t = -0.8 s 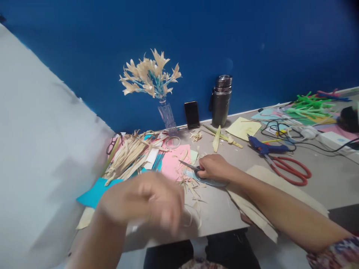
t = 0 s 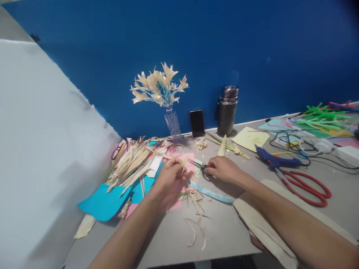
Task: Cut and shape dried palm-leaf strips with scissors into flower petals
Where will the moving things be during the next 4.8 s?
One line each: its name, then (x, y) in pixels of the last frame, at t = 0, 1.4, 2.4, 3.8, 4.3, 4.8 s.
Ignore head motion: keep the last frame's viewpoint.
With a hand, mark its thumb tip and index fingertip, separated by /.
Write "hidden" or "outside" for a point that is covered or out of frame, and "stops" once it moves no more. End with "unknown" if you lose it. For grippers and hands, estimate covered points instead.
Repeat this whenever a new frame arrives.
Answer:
small black-handled scissors: (202, 167) (193, 179) stops
short dried palm-leaf piece: (184, 161) (190, 169) (193, 175) hidden (188, 167) (182, 162)
left hand: (184, 168)/(181, 168) (184, 169)/(184, 173) (193, 174)/(193, 181) unknown
right hand: (207, 170)/(211, 175) (201, 163)/(202, 170) (195, 172)/(195, 169) (233, 171)/(216, 183) unknown

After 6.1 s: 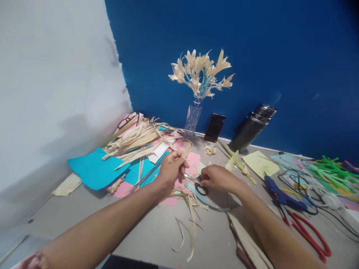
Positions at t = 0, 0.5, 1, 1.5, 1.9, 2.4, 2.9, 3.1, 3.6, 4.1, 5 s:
small black-handled scissors: (197, 182) (197, 183) (202, 163) (198, 168) (198, 171) (206, 158) (202, 160) (196, 163) (201, 159) (198, 164) (208, 151)
short dried palm-leaf piece: (186, 152) (190, 153) (180, 145) (190, 151) (186, 157) (181, 150) (195, 168) (193, 170) (193, 171) (195, 172) (194, 164)
left hand: (188, 158)/(186, 161) (190, 159)/(188, 163) (183, 149)/(180, 156) (188, 158)/(185, 162) (186, 152)/(185, 156) (182, 150)/(179, 153) (194, 169)/(194, 172) (188, 173)/(191, 176) (195, 169)/(194, 173) (192, 172)/(194, 175) (196, 163)/(192, 167)
right hand: (203, 184)/(205, 184) (207, 189)/(209, 187) (199, 174)/(203, 170) (195, 178)/(203, 178) (195, 180)/(207, 181) (199, 165)/(207, 168) (196, 170)/(197, 166) (195, 172)/(198, 171) (197, 172)/(198, 167) (197, 176)/(198, 171) (201, 161)/(203, 159)

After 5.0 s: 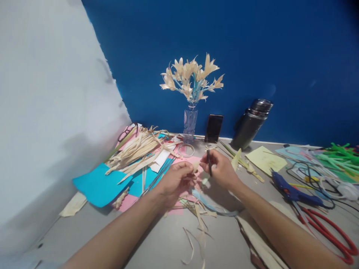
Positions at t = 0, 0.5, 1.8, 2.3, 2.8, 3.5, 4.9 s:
small black-handled scissors: (208, 155) (206, 158) (207, 161) (206, 161) (208, 160) (196, 166) (194, 172)
short dried palm-leaf piece: (195, 170) (201, 172) (201, 182) (201, 182) (202, 181) (185, 155) (183, 158)
left hand: (197, 168)/(194, 173) (205, 174)/(199, 179) (205, 183)/(198, 187) (203, 183)/(197, 184) (203, 180)/(197, 181) (187, 160)/(182, 161) (184, 160)/(182, 163)
right hand: (202, 165)/(204, 163) (198, 173)/(201, 170) (202, 181)/(200, 175) (200, 179)/(200, 173) (201, 178)/(202, 174) (193, 171)/(195, 183) (191, 179)/(197, 191)

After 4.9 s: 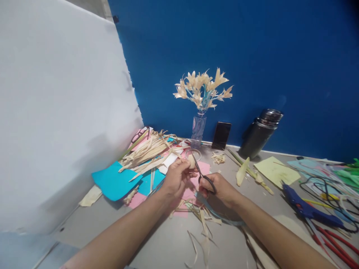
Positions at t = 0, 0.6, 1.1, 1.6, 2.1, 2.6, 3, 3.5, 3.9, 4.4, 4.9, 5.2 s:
left hand: (192, 163)/(189, 165) (193, 162)/(190, 166) (192, 161)/(190, 166) (191, 162)/(189, 166) (192, 161)/(188, 165) (189, 163)/(186, 161) (187, 160)/(183, 154) (188, 158)/(182, 154) stops
right hand: (197, 182)/(203, 194) (197, 181)/(203, 194) (196, 181)/(200, 193) (196, 183)/(203, 194) (196, 184)/(202, 194) (205, 176)/(203, 193) (206, 181)/(205, 197) (205, 183)/(205, 197) (202, 189)/(207, 197) (202, 190)/(211, 199) (201, 188)/(207, 197) (200, 181)/(205, 194)

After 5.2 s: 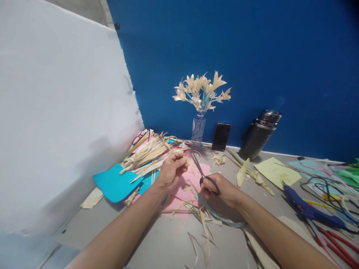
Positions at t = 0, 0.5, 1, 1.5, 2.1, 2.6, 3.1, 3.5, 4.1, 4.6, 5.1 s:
small black-handled scissors: (203, 176) (202, 175) (215, 163) (209, 169) (199, 177) stops
short dried palm-leaf piece: (189, 161) (196, 169) (206, 180) (196, 161) (191, 160) stops
left hand: (189, 159)/(183, 157) (198, 169)/(192, 164) (205, 183)/(201, 168) (197, 167)/(191, 167) (194, 162)/(191, 164) (196, 164)/(194, 163) (196, 165)/(193, 163) (196, 164)/(193, 163) (196, 166)/(194, 163) stops
right hand: (200, 183)/(205, 195) (202, 179)/(200, 192) (206, 174)/(206, 172) (200, 174)/(204, 181) (194, 187)/(199, 195) (194, 186)/(199, 195) (192, 187)/(200, 195) (194, 185)/(200, 197) stops

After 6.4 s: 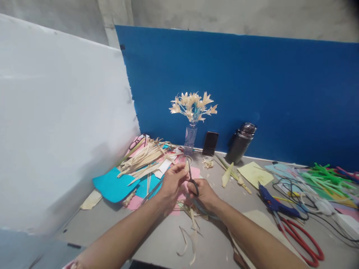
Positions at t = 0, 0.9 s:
small black-handled scissors: (191, 179) (202, 169)
left hand: (190, 170)/(187, 167) (193, 174)/(190, 177)
right hand: (185, 184)/(191, 195) (193, 177)/(196, 171)

